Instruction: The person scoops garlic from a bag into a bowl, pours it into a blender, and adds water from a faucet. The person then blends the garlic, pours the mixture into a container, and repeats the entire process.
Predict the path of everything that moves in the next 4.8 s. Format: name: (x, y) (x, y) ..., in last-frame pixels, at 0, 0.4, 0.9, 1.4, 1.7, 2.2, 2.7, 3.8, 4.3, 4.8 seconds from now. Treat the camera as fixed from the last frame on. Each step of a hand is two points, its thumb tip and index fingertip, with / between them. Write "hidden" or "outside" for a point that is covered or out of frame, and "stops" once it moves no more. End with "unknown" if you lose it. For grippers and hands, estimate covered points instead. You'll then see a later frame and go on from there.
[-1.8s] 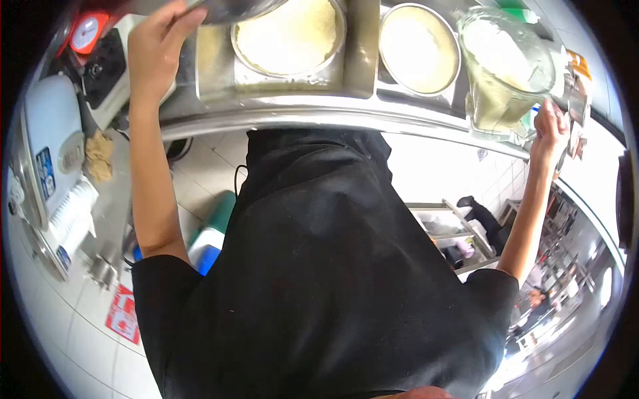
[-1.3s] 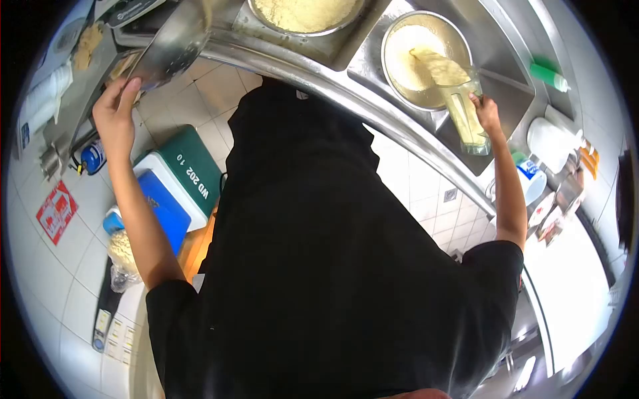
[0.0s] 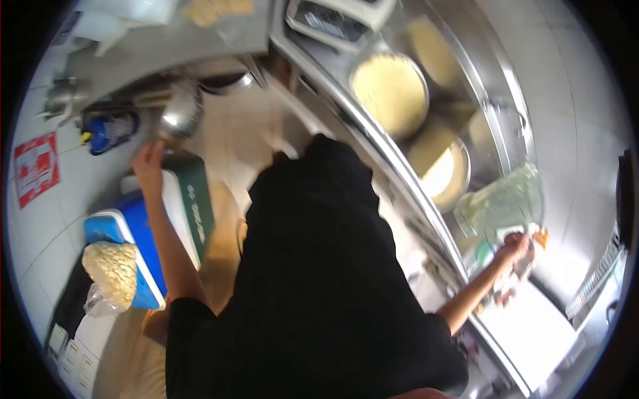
stainless steel mixing bowl: (181, 112) (136, 100) (123, 163) (79, 229) (75, 254) (85, 317) (99, 280) (103, 321) (81, 300) (101, 279)
clear blender jar: (501, 202) outside outside hidden hidden hidden hidden hidden hidden hidden
clear plastic bag of peeled garlic: (110, 274) (110, 274) (110, 274) (110, 274) (110, 274) (110, 274) (110, 274) (106, 271) (88, 290) (100, 268)
left hand: (158, 138)/(159, 140) (117, 136)/(120, 141) (122, 188)/(126, 184) (102, 255)/(96, 262) (94, 283)/(90, 290) (105, 336)/(101, 327) (102, 300)/(104, 294) (112, 340)/(112, 337) (98, 318)/(82, 316) (111, 288)/(98, 293)
right hand: (524, 231)/(516, 234) (524, 5)/(502, 15) outside (74, 188)/(83, 183) (74, 225)/(77, 217) (64, 307)/(61, 303) (83, 252)/(80, 255) (101, 284)/(96, 289) (83, 272)/(85, 280) (98, 244)/(90, 228)

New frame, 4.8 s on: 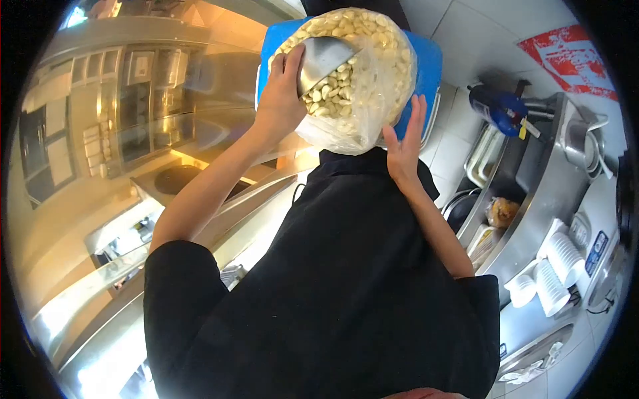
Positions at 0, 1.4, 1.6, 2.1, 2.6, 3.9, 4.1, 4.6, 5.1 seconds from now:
stainless steel mixing bowl: (326, 66) (346, 76) (331, 74) (316, 72) (320, 68) (237, 154) (229, 183) outside (549, 392)
clear plastic bag of peeled garlic: (347, 82) (319, 75) (331, 78) (327, 109) (366, 93) (118, 12) hidden hidden hidden
portion of peeled garlic cloves: hidden (377, 82) (358, 75) (349, 71) (364, 68) (351, 145) (337, 169) (412, 398) (540, 358)
left hand: (304, 82)/(299, 41) (329, 95)/(330, 89) (315, 96)/(315, 91) (294, 95)/(308, 79) (294, 94)/(310, 78) (251, 57)/(262, 86) (278, 85)/(271, 114) unknown
right hand: (390, 120)/(418, 96) (383, 74)/(390, 55) (420, 72)/(417, 63) (329, 39)/(326, 26) (436, 64)/(438, 57) (255, 114)/(344, 121) (262, 240)/(317, 244) outside unknown

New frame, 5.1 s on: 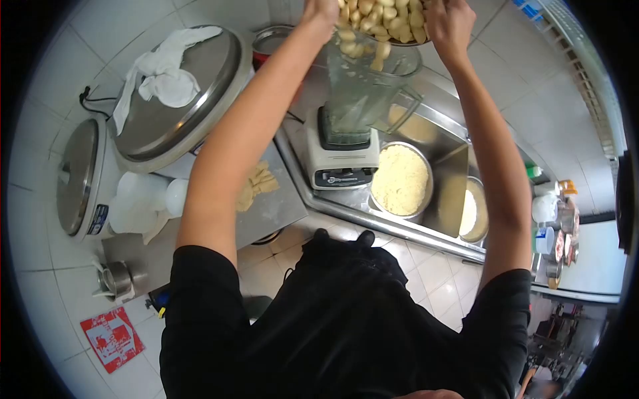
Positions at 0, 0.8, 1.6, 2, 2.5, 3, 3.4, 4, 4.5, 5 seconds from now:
stainless steel mixing bowl: (384, 20) hidden (512, 200) (527, 166) (524, 187) (509, 112) (459, 66) (452, 57) stops
clear blender jar: (363, 85) (363, 85) (363, 85) (363, 85) (363, 85) (363, 85) (363, 85) (424, 29) (472, 44) (493, 166)
portion of peeled garlic cloves: (381, 20) (344, 98) (344, 98) (344, 98) (344, 98) (344, 98) (344, 98) (418, 42) (463, 53) (492, 175)
single peeled garlic clove: hidden hidden hidden hidden (466, 133) (467, 14) hidden hidden hidden hidden
left hand: outside (437, 172)/(440, 172) (401, 190)/(401, 184) (418, 156)/(419, 152) (467, 137)/(470, 133) (471, 13)/(469, 10) (467, 17)/(465, 15) (458, 21)/(455, 10) (517, 53)/(515, 40) (510, 113)/(512, 107)
right hand: outside (508, 121)/(515, 109) (526, 215)/(528, 215) (528, 186)/(529, 185) (522, 213)/(522, 216) (512, 130)/(511, 130) (463, 70)/(466, 76) (484, 28)/(472, 38) (539, 75)/(532, 78) (532, 158)/(532, 168)

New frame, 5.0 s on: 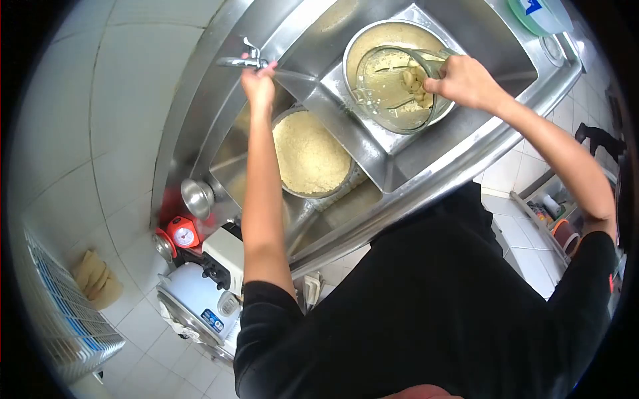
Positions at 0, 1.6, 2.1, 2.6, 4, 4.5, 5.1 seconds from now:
clear blender jar: (397, 88) (348, 88) (341, 89) (329, 90) (330, 67) (328, 77) (327, 82)
portion of peeled garlic cloves: (414, 85) hidden hidden (348, 101) (337, 73) (338, 79) (337, 85)
left hand: (268, 70)/(250, 52) (301, 80)/(306, 62) (289, 80)/(288, 69) (294, 167)/(290, 155) (280, 75)/(288, 66) (263, 77)/(263, 73) (273, 68)/(274, 48)
right hand: (423, 82)/(452, 84) (351, 79)/(352, 74) (337, 76)/(362, 84) (335, 80)/(360, 89) (348, 68)/(368, 80) (352, 72)/(366, 83) (353, 79)/(365, 90)

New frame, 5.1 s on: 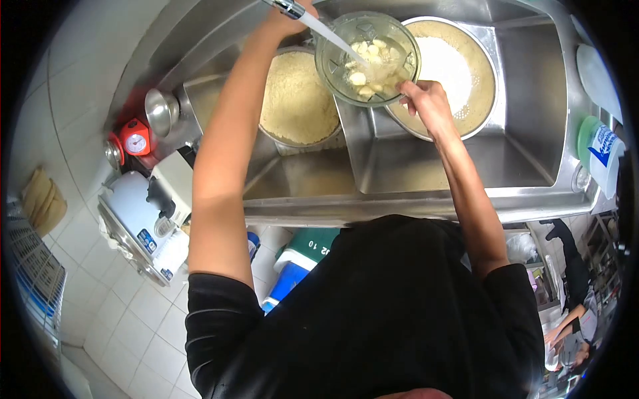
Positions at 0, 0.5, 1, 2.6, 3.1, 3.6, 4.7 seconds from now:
clear blender jar: (367, 60) (362, 59) (367, 50) (366, 58) (262, 136) (155, 261) (119, 269)
portion of peeled garlic cloves: (375, 68) (371, 61) (374, 54) (372, 61) (281, 118) (178, 212) (121, 250)
right hand: (402, 83)/(405, 98) (396, 80)/(400, 92) stops

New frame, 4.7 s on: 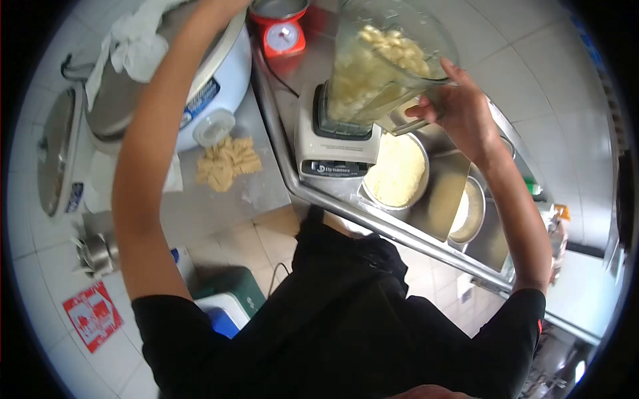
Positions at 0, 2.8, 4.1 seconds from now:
clear blender jar: (384, 68) (356, 96) (408, 94)
left hand: outside (362, 16)/(354, 13) (368, 3)/outside
right hand: (454, 67)/(436, 90) (362, 167)/(373, 157) (465, 98)/(436, 118)

